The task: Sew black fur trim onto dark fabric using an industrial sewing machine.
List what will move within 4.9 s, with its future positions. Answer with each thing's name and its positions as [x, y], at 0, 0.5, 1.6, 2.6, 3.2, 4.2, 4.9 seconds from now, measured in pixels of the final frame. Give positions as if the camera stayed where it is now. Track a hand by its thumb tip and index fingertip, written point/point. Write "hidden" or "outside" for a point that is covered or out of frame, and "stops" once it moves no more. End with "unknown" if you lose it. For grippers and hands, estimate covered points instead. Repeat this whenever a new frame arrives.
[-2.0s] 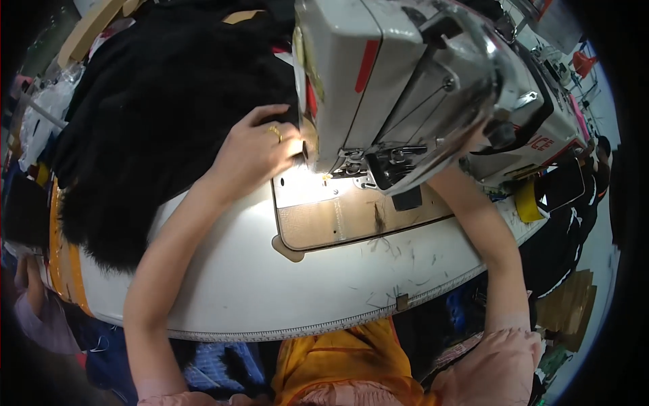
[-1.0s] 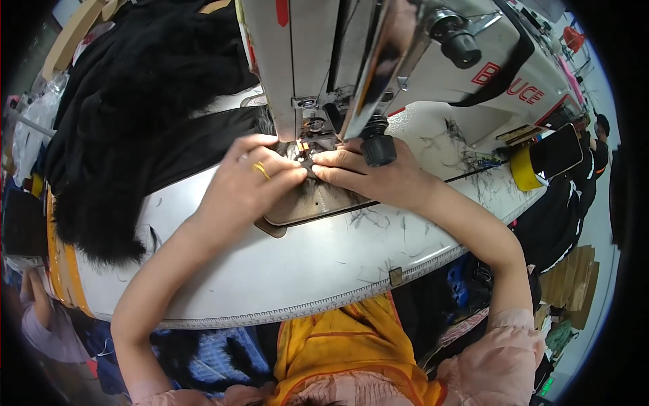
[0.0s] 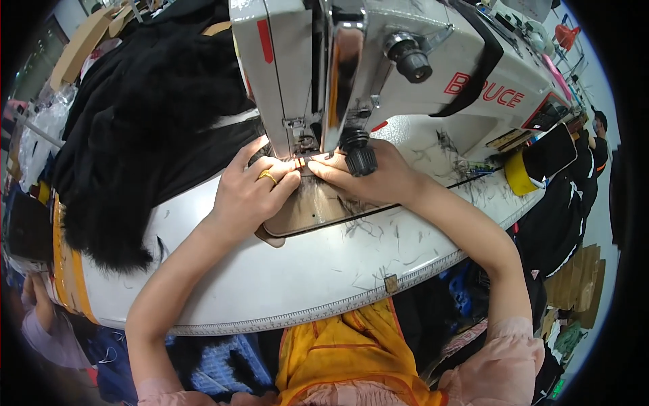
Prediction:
black garment with fur-trimmed sleeves: [211, 150] [215, 145] [199, 164] [206, 154] [186, 170] [197, 175] [188, 166]
left hand: [284, 183]/[294, 174] [279, 181]/[287, 171] [272, 191]/[279, 179] [277, 180]/[285, 173] [286, 182]/[285, 172] [290, 213]/[289, 204] [267, 179]/[278, 171]
right hand: [335, 179]/[314, 171] [338, 169]/[325, 165] [323, 188]/[321, 171] [327, 178]/[314, 172] [341, 172]/[332, 149] [336, 186]/[324, 173] [336, 167]/[314, 169]

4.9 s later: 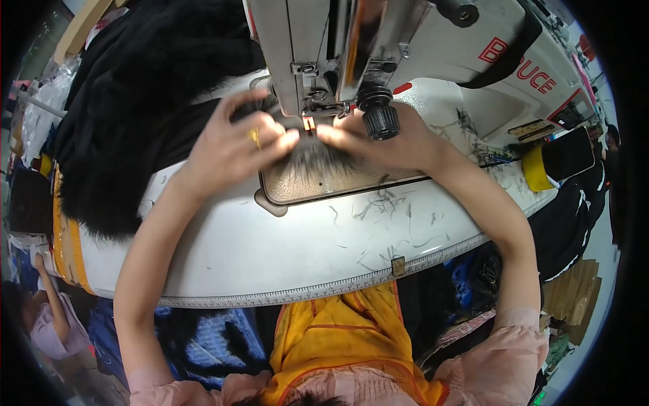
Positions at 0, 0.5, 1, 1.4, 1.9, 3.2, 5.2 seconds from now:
black garment with fur-trimmed sleeves: [191, 127] [196, 119] [201, 116] [189, 116] [195, 119] [217, 120] [196, 109]
left hand: [275, 143]/[289, 136] [278, 140]/[296, 131] [269, 138]/[289, 126] [260, 137]/[275, 123] [275, 140]/[296, 131] [298, 172]/[314, 157] [272, 137]/[282, 130]
right hand: [352, 137]/[328, 136] [361, 140]/[369, 135] [358, 143]/[353, 116] [363, 143]/[352, 126] [355, 145]/[357, 137] [349, 156]/[321, 134] [355, 138]/[362, 131]

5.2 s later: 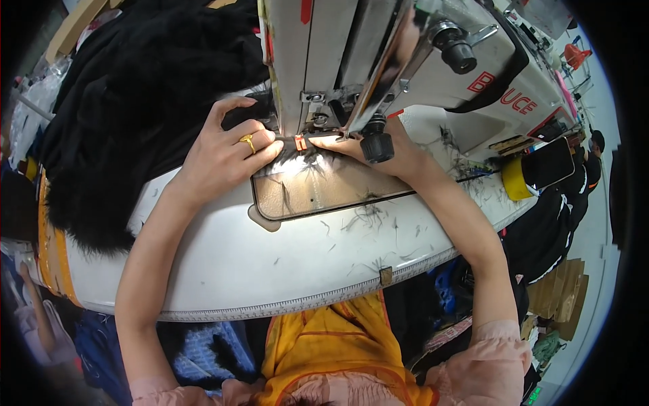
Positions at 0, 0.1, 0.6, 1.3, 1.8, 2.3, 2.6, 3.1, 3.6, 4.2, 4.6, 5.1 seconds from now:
black garment with fur-trimmed sleeves: [188, 122] [186, 122] [194, 133] [188, 119] [168, 133] [191, 141] [190, 139] [198, 148] [208, 155] [169, 147] [206, 139] [181, 172]
plain black fabric piece: hidden hidden hidden hidden hidden [256, 5] [256, 5] [314, 15] [310, 19] outside hidden hidden
left hand: [263, 152]/[272, 146] [263, 148]/[275, 142] [270, 167]/[279, 156] [252, 155]/[269, 144] [243, 121]/[236, 127] [259, 200]/[279, 170] [251, 197]/[265, 170] [272, 218]/[277, 200] [273, 219]/[280, 203] [264, 151]/[257, 98] [276, 168]/[288, 158] [258, 192]/[276, 181]
right hand: [341, 153]/[349, 146] [346, 146]/[354, 143] [346, 152]/[331, 139] [346, 150]/[333, 145] [382, 107]/[386, 97] [443, 144]/[447, 129] [412, 75]/[410, 61] [384, 27]/[386, 13] [370, 36]/[374, 34] [356, 101]/[341, 97] [363, 152]/[341, 148] [330, 185]/[313, 177]

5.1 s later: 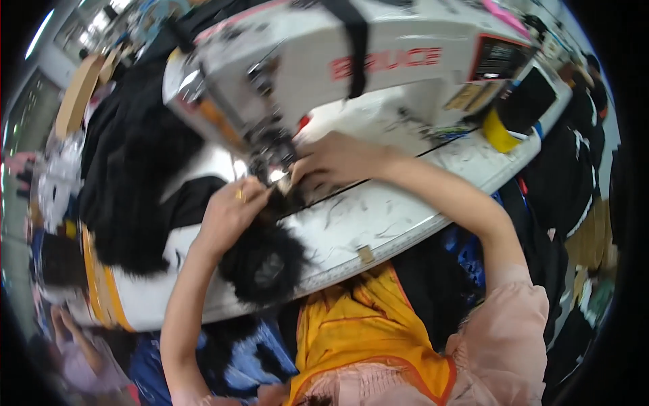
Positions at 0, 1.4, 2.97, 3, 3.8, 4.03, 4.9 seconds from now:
black garment with fur-trimmed sleeves: [193, 201] [197, 196] [183, 237] [182, 237] [201, 265] [217, 258] [176, 255]
left hand: [254, 204]/[265, 193] [265, 170]/[263, 161] [221, 284]/[230, 261] [226, 276]/[237, 254] [173, 247]/[179, 215] [194, 252]/[178, 213] [234, 277]/[221, 258]
right hand: [311, 186]/[294, 183] [300, 164]/[321, 152] [283, 254]/[270, 239] [283, 256]/[269, 240] [250, 286]/[214, 262] [269, 248]/[250, 237] [258, 259]/[240, 256]

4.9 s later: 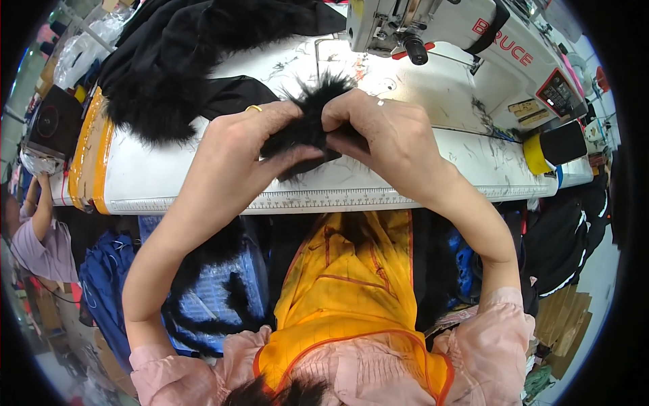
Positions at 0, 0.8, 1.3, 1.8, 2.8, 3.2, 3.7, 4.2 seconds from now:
black garment with fur-trimmed sleeves: [243, 96] [265, 47] [283, 56] [291, 55] [292, 51] [279, 55] [284, 53] [280, 61]
left hand: [302, 147]/[300, 118] [330, 59]/[339, 53] [337, 105]/[351, 88] [336, 107]/[356, 95] [333, 90]/[346, 83] [331, 99]/[346, 86] stops
right hand: [333, 141]/[329, 122] [401, 82]/[403, 77] [402, 108]/[379, 96] [386, 110]/[367, 98] [400, 100]/[382, 89] [381, 95]/[365, 84] [374, 102]/[377, 92] [394, 113]/[378, 105]

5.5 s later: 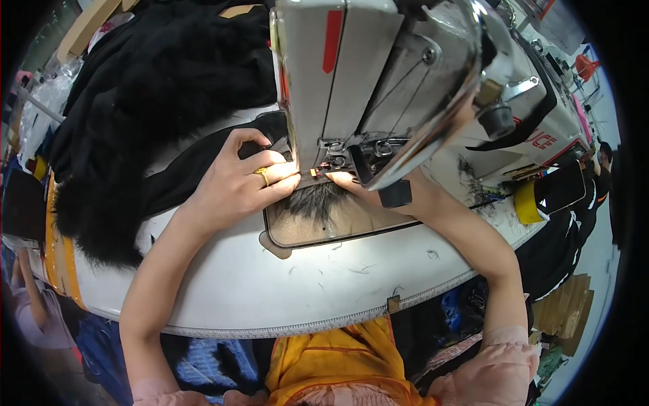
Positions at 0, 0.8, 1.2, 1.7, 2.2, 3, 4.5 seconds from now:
black garment with fur-trimmed sleeves: [203, 157] [199, 159] [196, 164] [214, 164] [223, 163] [216, 149] [212, 146]
left hand: [283, 186]/[291, 180] [279, 172]/[289, 173] [275, 190]/[281, 188] [285, 219]/[303, 203] [292, 224]/[293, 226] [280, 196]/[301, 182] [274, 183]/[281, 181]
right hand: [351, 185]/[338, 169] [366, 171]/[374, 168] [353, 190]/[352, 175] [358, 206]/[345, 177] [352, 201]/[338, 198] [346, 193]/[325, 178] [352, 197]/[361, 196]

